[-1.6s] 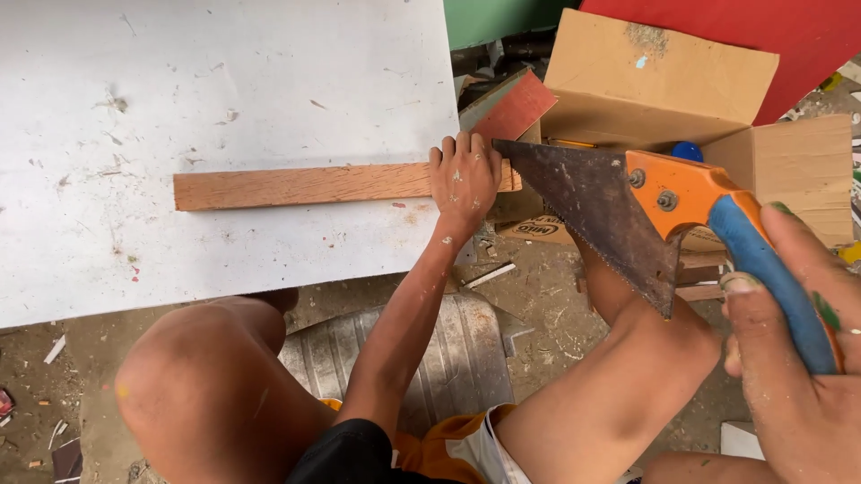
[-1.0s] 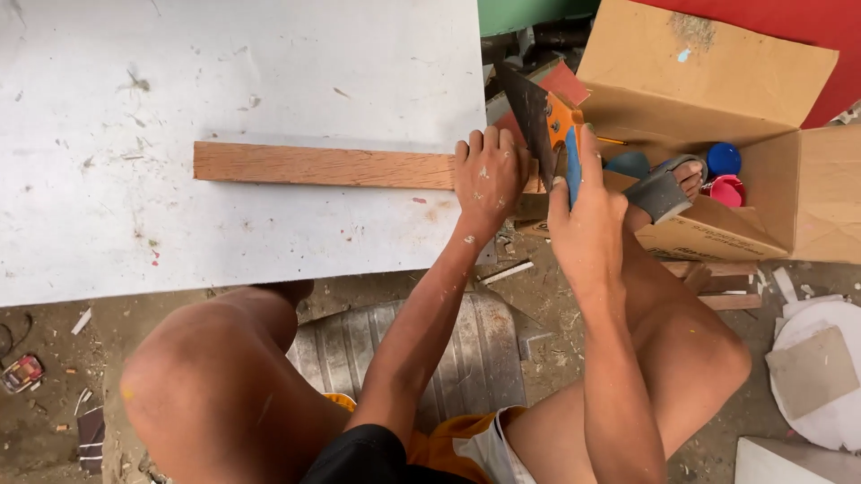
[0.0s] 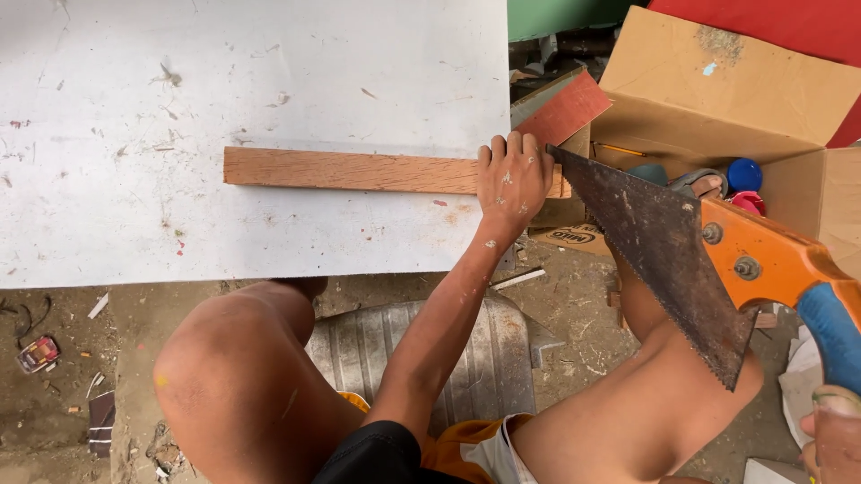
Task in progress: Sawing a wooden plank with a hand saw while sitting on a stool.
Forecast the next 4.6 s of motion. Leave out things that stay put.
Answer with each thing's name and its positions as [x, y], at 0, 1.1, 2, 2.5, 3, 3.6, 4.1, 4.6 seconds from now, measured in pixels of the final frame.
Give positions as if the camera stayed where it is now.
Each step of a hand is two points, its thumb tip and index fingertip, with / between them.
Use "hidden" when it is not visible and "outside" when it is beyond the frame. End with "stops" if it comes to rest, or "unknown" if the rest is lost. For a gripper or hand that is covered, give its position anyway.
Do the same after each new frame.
long wooden plank: [397, 173] [393, 170] [388, 182] [385, 180] [388, 181] [386, 190] [389, 181] [385, 182]
hand saw with orange and blue handle: [697, 255] [588, 152] [583, 147] [581, 316] [576, 152] [573, 158] [576, 332] [581, 170]
left hand: [543, 152]/[530, 159] [547, 165]/[524, 161] [525, 201]/[521, 175] [541, 206]/[523, 161] [533, 190]/[521, 167] [538, 204]/[522, 176] [538, 202]/[524, 172] [532, 211]/[522, 171]
right hand: [810, 301]/[841, 247] [601, 216]/[633, 198] [585, 215]/[612, 172] [597, 393]/[612, 352] [571, 248]/[589, 207] [580, 209]/[594, 175] [578, 412]/[610, 373] [593, 221]/[609, 184]

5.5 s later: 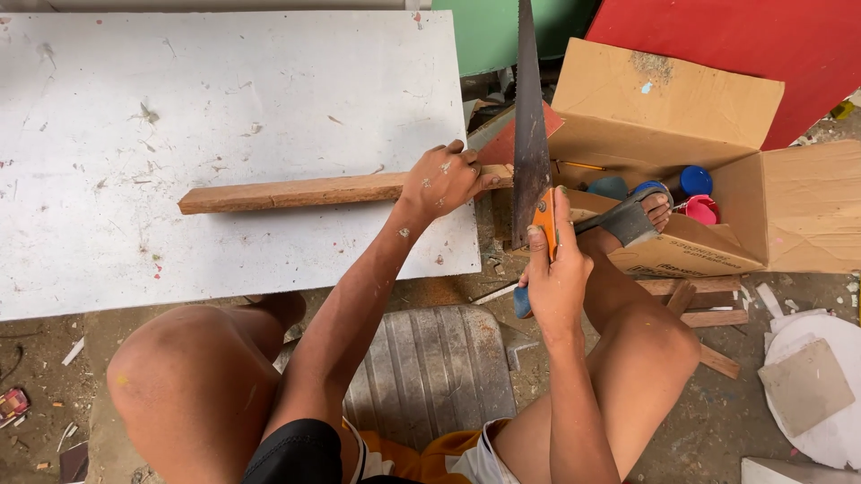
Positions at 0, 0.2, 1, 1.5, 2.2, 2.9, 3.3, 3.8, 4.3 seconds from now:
long wooden plank: [351, 190] [352, 184] [350, 170] [349, 168] [352, 157] [354, 152] [354, 155] [347, 173] [352, 200]
hand saw with orange and blue handle: [531, 155] [531, 156] [540, 305] [545, 325] [531, 289] [523, 287] [533, 301] [556, 344] [556, 364]
left hand: [495, 177]/[472, 173] [498, 175]/[470, 174] [495, 151]/[454, 169] [494, 150]/[459, 167] [466, 120]/[451, 132] [477, 121]/[455, 144] [484, 125]/[463, 141] [467, 148]/[457, 175] [475, 169]/[469, 177]
right hand: [538, 227]/[558, 190] [534, 233]/[553, 195] [554, 378]/[572, 334] [560, 406]/[577, 359] [538, 352]/[552, 306] [526, 353]/[541, 308] [539, 374]/[555, 327] [579, 424]/[595, 374] [580, 436]/[595, 387]

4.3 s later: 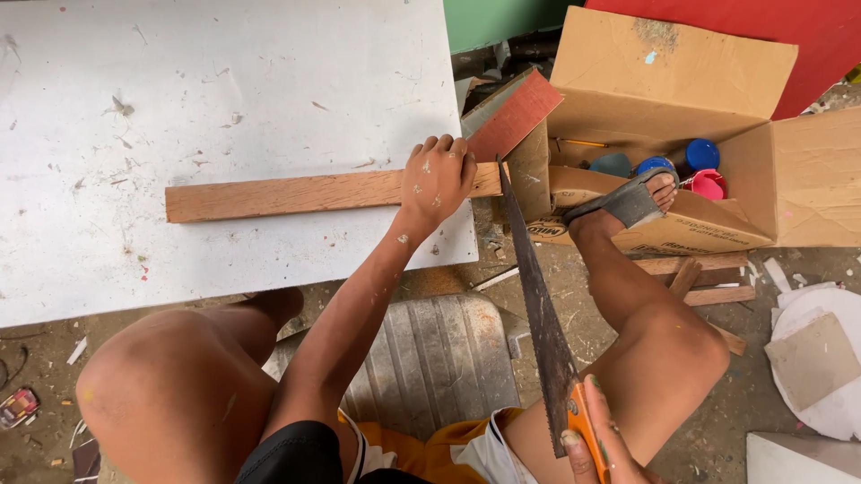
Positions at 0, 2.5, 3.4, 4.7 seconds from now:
long wooden plank: [338, 192] [345, 181] [341, 178] [332, 170]
hand saw with orange and blue handle: [553, 356] hidden [524, 176] [507, 194]
left hand: [465, 155]/[459, 164] [484, 149]/[472, 161] [474, 158]/[466, 163] [463, 142]/[461, 155]

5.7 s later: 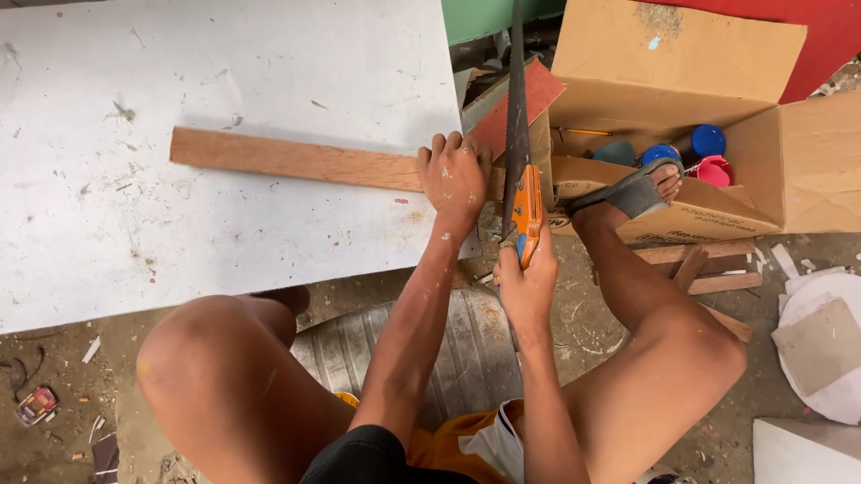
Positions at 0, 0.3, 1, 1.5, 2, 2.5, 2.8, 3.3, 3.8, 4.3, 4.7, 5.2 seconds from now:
long wooden plank: [342, 165] [338, 192] [339, 182] [344, 184] [345, 183] [343, 189] [343, 193] [338, 205] [335, 207] [340, 184] [336, 200] [339, 196]
hand saw with orange and blue handle: [517, 151] [505, 138] [514, 147] [508, 133] [516, 138] [512, 133] [511, 136] [503, 147] [534, 284] [523, 161] [503, 152] [539, 309]
left hand: [481, 150]/[472, 157] [478, 145]/[470, 156] [478, 152]/[474, 158] [478, 148]/[471, 154] [481, 151]/[473, 155] [478, 172]/[466, 167] [480, 166]/[466, 165] [474, 174]/[461, 171] [473, 171]/[462, 171] [475, 185]/[470, 179] [476, 170]/[464, 166] [480, 165]/[470, 160]
right hand: [511, 250]/[537, 204] [516, 235]/[533, 190] [528, 241]/[530, 219] [521, 210]/[541, 175] [524, 220]/[543, 179] [523, 212]/[547, 177] [522, 215]/[548, 178] [519, 254]/[533, 205] [549, 374]/[554, 376] [514, 265]/[536, 221] [509, 247]/[524, 205] [555, 409]/[545, 388]

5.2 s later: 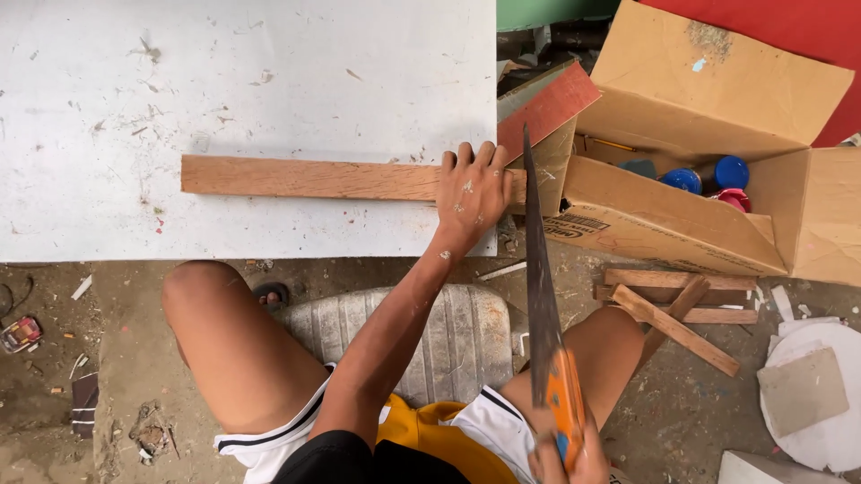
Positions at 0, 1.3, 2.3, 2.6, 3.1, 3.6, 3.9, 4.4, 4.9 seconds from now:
long wooden plank: [358, 180] [356, 192] [353, 167] [353, 163] [352, 146] [356, 174] [356, 183] [357, 171] [358, 174]
hand saw with orange and blue handle: [545, 323] [534, 154] [550, 163] [553, 143] [564, 114] [548, 149] [539, 166] [582, 322] [540, 139]
left hand: [507, 168]/[497, 161] [498, 165]/[498, 156] [523, 132]/[498, 152] [521, 121]/[501, 130] [516, 99]/[499, 108] [520, 144]/[499, 145] [503, 149]/[490, 151] stops
right hand: [547, 425]/[540, 403] [539, 256]/[552, 213] [568, 187]/[564, 180] [578, 158]/[573, 158] [569, 199]/[584, 165] [553, 241]/[571, 200] [542, 252]/[564, 212] [605, 465]/[668, 406] [555, 189]/[578, 146]

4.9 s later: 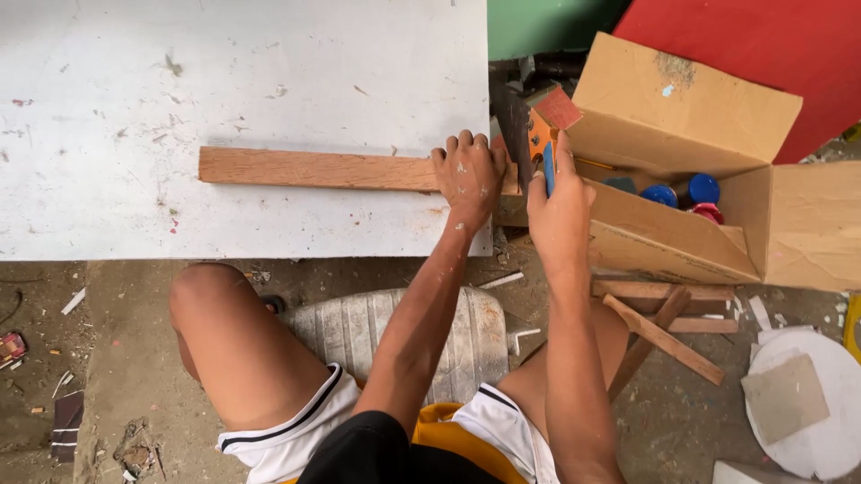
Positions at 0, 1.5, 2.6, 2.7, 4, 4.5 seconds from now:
hand saw with orange and blue handle: [531, 132] [598, 249] [584, 254] [583, 242] [600, 268] hidden
right hand: [546, 176]/[565, 138] [660, 344]/[684, 269] [644, 351]/[667, 312] [657, 324]/[678, 282] [667, 382]/[719, 324] unknown

